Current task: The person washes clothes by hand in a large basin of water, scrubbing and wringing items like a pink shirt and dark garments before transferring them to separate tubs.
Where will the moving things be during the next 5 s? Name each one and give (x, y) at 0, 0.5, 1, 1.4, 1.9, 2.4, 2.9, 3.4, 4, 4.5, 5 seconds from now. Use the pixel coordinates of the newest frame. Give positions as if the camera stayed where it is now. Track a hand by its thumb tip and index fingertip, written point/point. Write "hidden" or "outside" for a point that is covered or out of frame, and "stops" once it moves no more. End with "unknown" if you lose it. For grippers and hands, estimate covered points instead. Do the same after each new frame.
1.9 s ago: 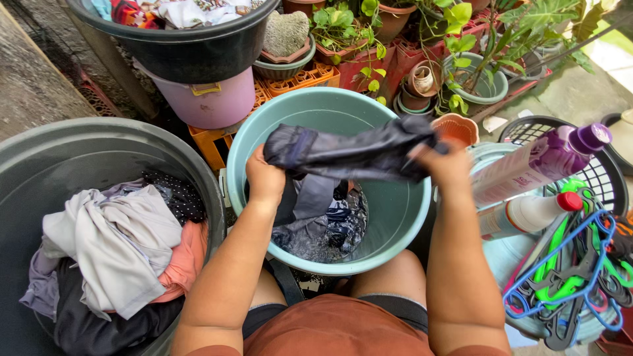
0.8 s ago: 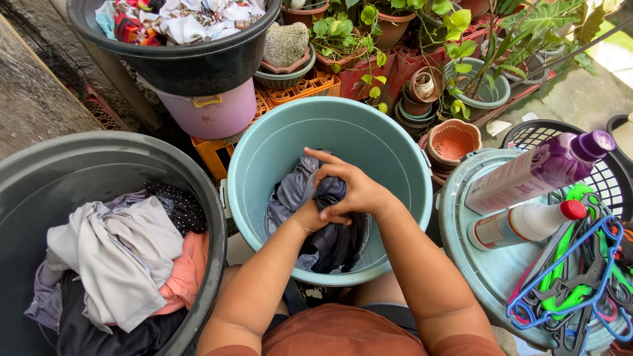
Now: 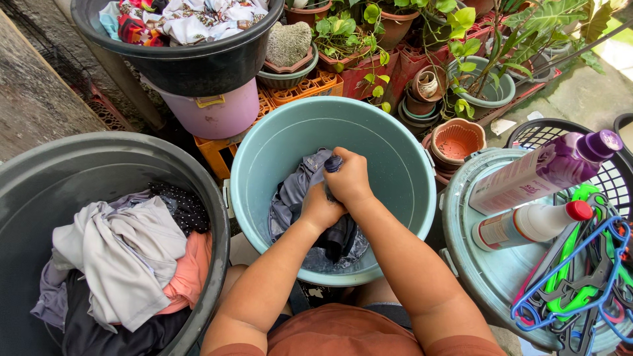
dark gray garment with patterned trim: (336, 206) (332, 192) (338, 172) (339, 161) (359, 143) (338, 142) (301, 126) (295, 143) (295, 160) (295, 154) (311, 164)
left hand: (353, 200)/(345, 189) (345, 194)/(339, 179) (353, 174)/(339, 153) (353, 168)/(330, 145) (358, 215)/(317, 133) (354, 184)/(352, 160) (334, 166)/(327, 152) (347, 171)/(345, 157) (342, 183)/(339, 164) (336, 185)/(320, 170) (327, 186)/(318, 179)
right hand: (328, 167)/(332, 164) (327, 182)/(339, 136) (325, 212)/(320, 181) (315, 186)/(322, 172) (334, 179)/(349, 142) (325, 169)/(332, 152) (359, 172)/(346, 175) (360, 167)/(347, 162) (325, 222)/(315, 197) (313, 209)/(321, 183) (309, 216)/(326, 197)

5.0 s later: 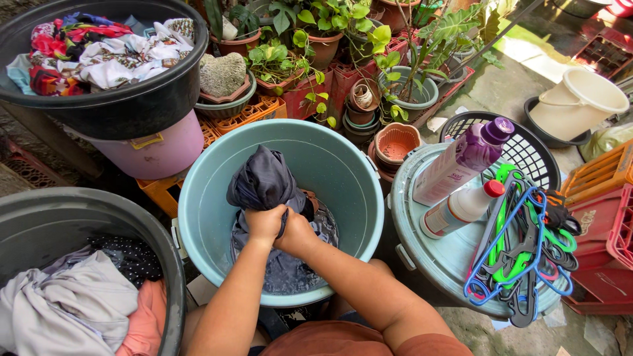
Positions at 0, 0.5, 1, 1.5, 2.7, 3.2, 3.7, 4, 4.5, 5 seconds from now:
dark gray garment with patterned trim: (265, 184) (261, 187) (261, 189) (254, 182) outside stops
navy blue pants with elastic waistband: hidden hidden hidden hidden hidden hidden (307, 264) (294, 255) (279, 187) (320, 160)
left hand: (282, 203)/(272, 197) (273, 203)/(269, 203) (270, 204)/(267, 205) (272, 199)/(266, 198) (200, 227)/(161, 208) (262, 214)/(251, 199) (264, 208)/(256, 195) (257, 202)/(257, 195) (271, 202)/(252, 167) (284, 223)/(280, 209)
right hand: (267, 235)/(282, 213) (272, 230)/(282, 217) (269, 231)/(281, 217) (267, 231)/(277, 206) (286, 211)/(302, 177) (305, 203)/(312, 184) (298, 264)/(298, 245) (288, 248)/(285, 243) (281, 144)/(291, 139) (357, 55)/(376, 33)

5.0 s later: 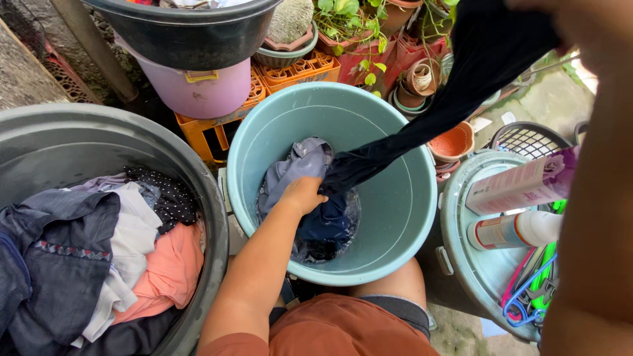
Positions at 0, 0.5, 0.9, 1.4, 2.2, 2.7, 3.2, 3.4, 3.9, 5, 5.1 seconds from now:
navy blue pants with elastic waistband: (396, 146) (321, 204) (339, 185) (345, 203) (340, 202) (330, 209) (336, 202) (331, 205) (332, 207) (332, 201) (327, 199)
left hand: (327, 199)/(325, 184) (334, 169)/(325, 173) (334, 173)/(326, 128) (313, 188)/(316, 186) (307, 173)/(311, 163) (328, 200)/(317, 167) (333, 200)/(320, 175) (325, 191)/(320, 187) (327, 197)/(317, 181) (331, 199)/(332, 191) (324, 189)/(326, 177)
right hand: (505, 39)/(536, 17) (332, 252)/(342, 209) (362, 186)/(354, 183) (380, 177)/(367, 174) (367, 191)/(368, 187) (339, 200)/(337, 185) (359, 183)/(359, 171) (343, 209)/(344, 189) (343, 209)/(342, 194) (353, 192)/(366, 168) (353, 189)/(357, 176)

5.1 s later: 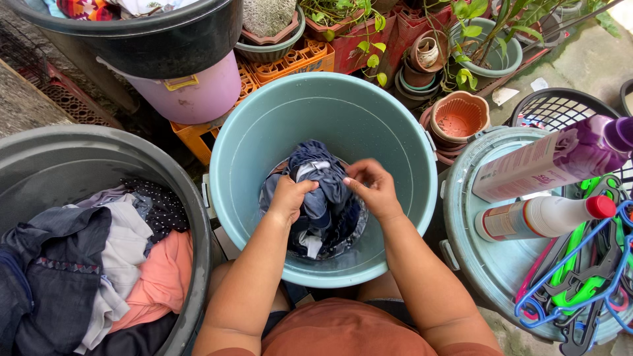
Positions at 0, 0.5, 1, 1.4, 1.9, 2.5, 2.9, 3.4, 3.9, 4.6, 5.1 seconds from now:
navy blue pants with elastic waistband: (321, 196) (317, 187) (318, 181) (315, 183) (317, 187) (331, 201) (319, 199) (333, 197) (338, 199) (339, 199) (321, 193)
left hand: (317, 186)/(319, 173) (316, 193)/(323, 179) (289, 165)/(289, 157) (311, 179)/(309, 158) (317, 177)/(318, 171) (330, 178)/(329, 172) (296, 164)/(299, 165) (316, 183)/(314, 173) (335, 192)/(335, 187) (334, 184)/(333, 181) (318, 174)/(307, 184)
right hand: (346, 184)/(350, 169) (335, 182)/(340, 170) (368, 165)/(369, 162) (344, 177)/(346, 169) (340, 182)/(340, 176) (342, 176)/(345, 175) (338, 183)/(347, 169) (357, 162)/(350, 168) (372, 155)/(360, 158) (370, 156)/(362, 159) (334, 184)/(338, 184)

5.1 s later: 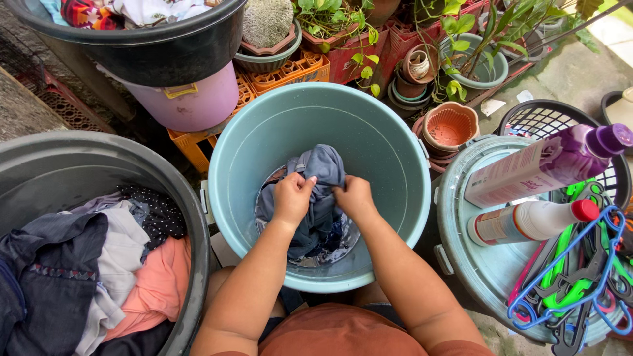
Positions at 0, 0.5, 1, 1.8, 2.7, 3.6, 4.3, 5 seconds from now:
navy blue pants with elastic waistband: (318, 198) (324, 191) (319, 193) (313, 200) (317, 199) (330, 199) (321, 201) (332, 202)
left hand: (316, 179)/(304, 189) (300, 167)/(286, 160) (293, 167)/(293, 166) (290, 167)/(296, 166) (307, 170)/(305, 168) (326, 188)/(328, 180) (313, 175)/(311, 171) (327, 188)/(329, 178)
right hand: (331, 189)/(335, 190) (349, 170)/(340, 166) (343, 177)/(348, 162) (328, 199)/(327, 186) (330, 189)/(334, 171) (353, 166)/(348, 166) (332, 182)/(337, 174) (344, 175)/(341, 176)

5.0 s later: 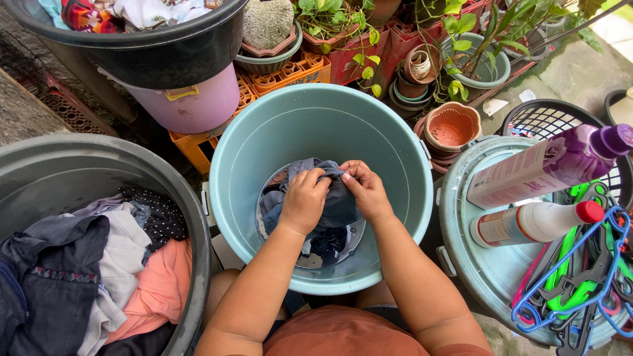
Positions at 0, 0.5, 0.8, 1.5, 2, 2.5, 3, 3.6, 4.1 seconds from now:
navy blue pants with elastic waistband: (332, 205) (320, 208) (323, 209) (328, 208) (326, 204) (337, 204) (324, 206) stops
left hand: (327, 191)/(329, 180) (307, 178)/(302, 177) (315, 181)/(312, 180) (318, 193)/(318, 188) (313, 177)/(310, 173) (330, 200)/(321, 200) (321, 182)/(313, 186) (309, 182)/(305, 176) (309, 182)/(316, 179)
right hand: (344, 177)/(341, 179) (338, 197)/(342, 185) (335, 189)/(336, 186) (343, 173)/(347, 175) (340, 177)/(335, 175) (351, 165)/(346, 172) (326, 191)/(335, 183) (335, 187)/(348, 179) (338, 188)/(343, 188)

